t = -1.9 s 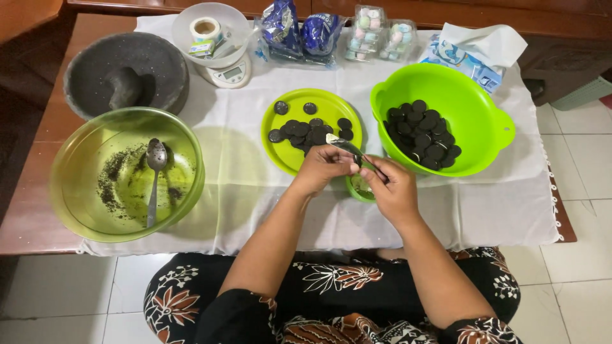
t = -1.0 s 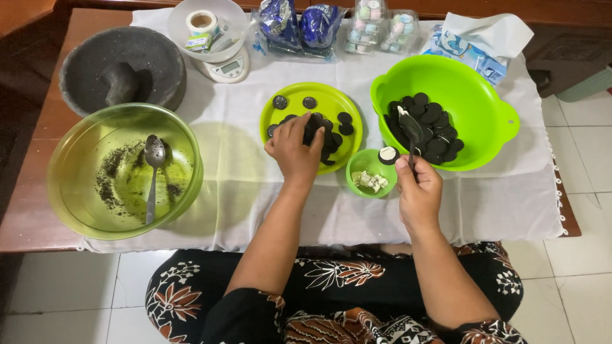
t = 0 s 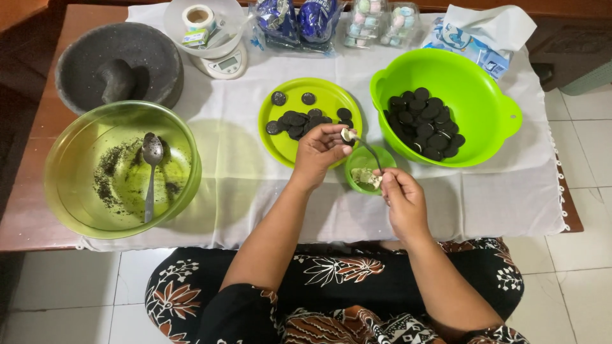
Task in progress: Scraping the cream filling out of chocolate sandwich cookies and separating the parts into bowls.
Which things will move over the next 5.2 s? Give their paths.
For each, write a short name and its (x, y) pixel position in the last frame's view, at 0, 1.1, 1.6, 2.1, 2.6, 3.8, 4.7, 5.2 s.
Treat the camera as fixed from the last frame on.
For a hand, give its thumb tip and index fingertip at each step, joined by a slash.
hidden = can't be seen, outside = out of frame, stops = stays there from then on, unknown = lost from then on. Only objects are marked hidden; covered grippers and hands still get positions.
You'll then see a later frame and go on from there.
metal spoon: (370, 151) (371, 152) (370, 155) (378, 148) (385, 146) (382, 149) (392, 151) (387, 158)
chocolate cookie half with cream: (348, 137) (356, 146) (358, 149) (365, 159) (364, 160) (362, 159) hidden hidden
left hand: (352, 150)/(345, 125) (358, 159)/(351, 138) (357, 162)/(352, 141) (362, 173)/(360, 137) (363, 174)/(361, 138) (365, 172)/(365, 148) (371, 166)/(366, 147) (377, 164)/(373, 146)
right hand: (387, 175)/(377, 171) (384, 177)/(375, 173) (382, 176)/(374, 172) (390, 170)/(384, 165) (396, 171)/(389, 165) (394, 173)/(388, 167) (404, 171)/(393, 177) (400, 178)/(392, 180)

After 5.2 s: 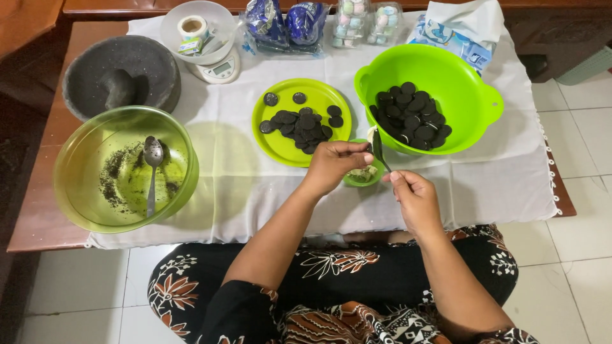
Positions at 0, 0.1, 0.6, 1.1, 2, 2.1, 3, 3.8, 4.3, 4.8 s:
metal spoon: (381, 157) (381, 158) (406, 170) (401, 169) (370, 169) (378, 176) stops
chocolate cookie half with cream: hidden hidden (358, 153) (361, 159) (332, 136) (330, 136) hidden hidden (285, 100) (285, 100)
left hand: (369, 162)/(364, 144) (369, 161)/(364, 144) (360, 167)/(357, 145) (360, 171)/(361, 150) (326, 139)/(332, 125) (323, 140)/(330, 126) (313, 128)/(301, 104) (283, 110)/(283, 94) (391, 99)/(402, 86) (407, 106)/(410, 102)
right hand: (393, 175)/(385, 177) (394, 177)/(386, 179) (419, 190)/(412, 189) (418, 188)/(414, 185) (381, 175)/(383, 164) (383, 188)/(393, 163) (424, 157)/(458, 147) stops

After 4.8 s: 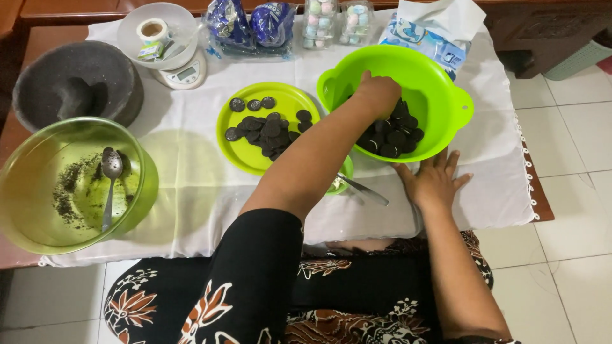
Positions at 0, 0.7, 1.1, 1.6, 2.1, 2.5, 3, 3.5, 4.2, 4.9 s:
metal spoon: (354, 184) (354, 184) (354, 184) (354, 184) (354, 184) (354, 184) (354, 184) (354, 184) (341, 177) (353, 175)
chocolate cookie half with cream: hidden (360, 81) (262, 107) (255, 107) (253, 107) (255, 106) (256, 108) (260, 109) (272, 116) (281, 124)
plain chocolate cookie half: hidden (360, 79) (262, 105) (255, 105) (253, 105) (254, 104) (256, 106) (260, 107) (272, 114) (281, 122)
left hand: (382, 107)/(385, 103) (364, 102)/(364, 67) (263, 113)/(258, 95) (252, 112)/(254, 95) (249, 112)/(252, 97) (251, 111)/(253, 97) (252, 112)/(255, 98) (256, 115)/(259, 100) (270, 122)/(271, 104) (278, 129)/(283, 112)
right hand: (398, 161)/(428, 146) (393, 162)/(428, 147) (394, 159)/(427, 147) (427, 154)/(458, 136) (447, 167)/(438, 159) (442, 167)/(432, 163) (442, 169)/(432, 163) (451, 162)/(480, 140) (347, 198)/(350, 181) (366, 197)/(359, 194)

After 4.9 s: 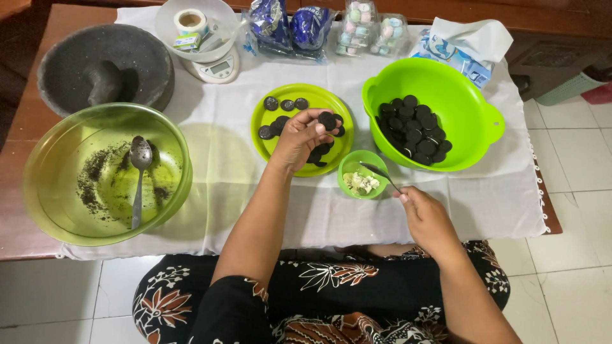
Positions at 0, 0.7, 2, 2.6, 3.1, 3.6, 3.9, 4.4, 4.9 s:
metal spoon: (386, 178) (347, 141) (406, 134) (382, 139) (368, 161) (368, 159) (369, 153) (369, 157) (372, 153)
chocolate cookie half with cream: (327, 122) (345, 147) (373, 149) (357, 151) (352, 139) (353, 140) (355, 145) (352, 138) (355, 142)
plain chocolate cookie half: (327, 120) (343, 145) (337, 132) hidden hidden hidden hidden hidden hidden
left hand: (325, 127)/(329, 111) (342, 151)/(339, 140) (343, 146)/(341, 122) (356, 163)/(358, 139) (354, 153)/(349, 128) (355, 153)/(350, 129) (355, 157)/(351, 133) (353, 151)/(348, 126) (356, 155)/(352, 130)
right hand: (405, 199)/(394, 196) (347, 161)/(352, 144) (383, 153)/(382, 154) (392, 152)/(369, 154) (387, 186)/(377, 181) (385, 184)/(376, 178) (383, 178)/(374, 172) stops

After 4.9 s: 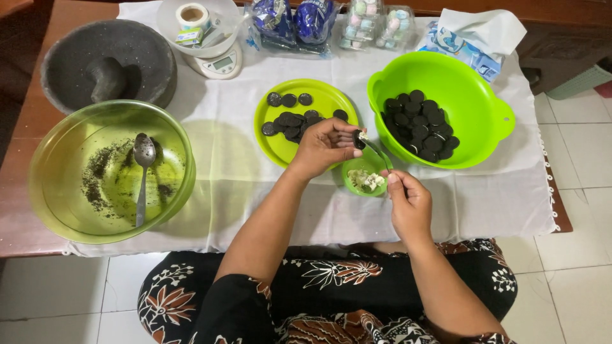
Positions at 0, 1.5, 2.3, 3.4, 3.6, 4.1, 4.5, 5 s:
metal spoon: (377, 151) (395, 140) (390, 144) (398, 169) (406, 176) (412, 176) stops
chocolate cookie half with cream: (359, 140) (354, 170) (353, 141) hidden hidden hidden hidden hidden
left hand: (360, 153)/(356, 127) (343, 179)/(370, 131) (353, 156)/(352, 128) (322, 117)/(314, 98) (323, 118)/(313, 96) (402, 108)/(413, 97) (401, 96)/(409, 100) (397, 95)/(395, 100)
right hand: (391, 177)/(382, 173) (402, 166)/(393, 160) (399, 171)/(390, 164) (410, 186)/(402, 181) (415, 191)/(409, 186) (420, 194)/(412, 191) stops

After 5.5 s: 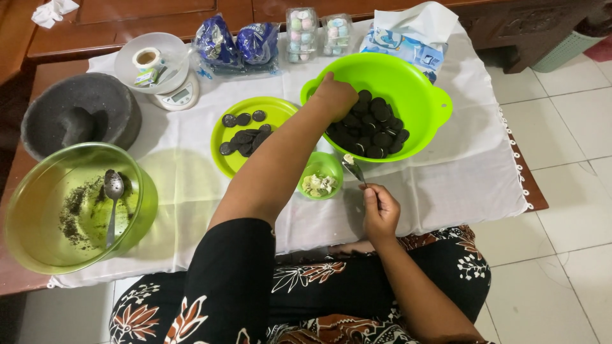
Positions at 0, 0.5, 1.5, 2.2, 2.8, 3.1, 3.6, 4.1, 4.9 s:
metal spoon: (359, 174) (345, 167) (306, 159) (316, 148) (331, 143) (327, 150) (336, 159) (333, 165) (331, 163)
chocolate cookie half with cream: hidden (305, 137) (304, 165) (309, 163) (313, 173) (306, 157) stops
plain chocolate cookie half: hidden (307, 136) (307, 163) (314, 161) (321, 162) (313, 148) stops
left hand: (341, 101)/(344, 104) (304, 146)/(303, 127) (307, 172)/(303, 158) (313, 176)/(308, 153) (312, 183)/(311, 159) (303, 167)/(302, 148) (298, 161)/(299, 149) (299, 156)/(299, 147) (295, 151)/(299, 151)
right hand: (369, 190)/(359, 189) (353, 192)/(345, 185) (309, 172)/(308, 163) (318, 168)/(317, 163) (332, 163)/(329, 165) (343, 162)/(340, 158) (348, 167)/(352, 161) stops

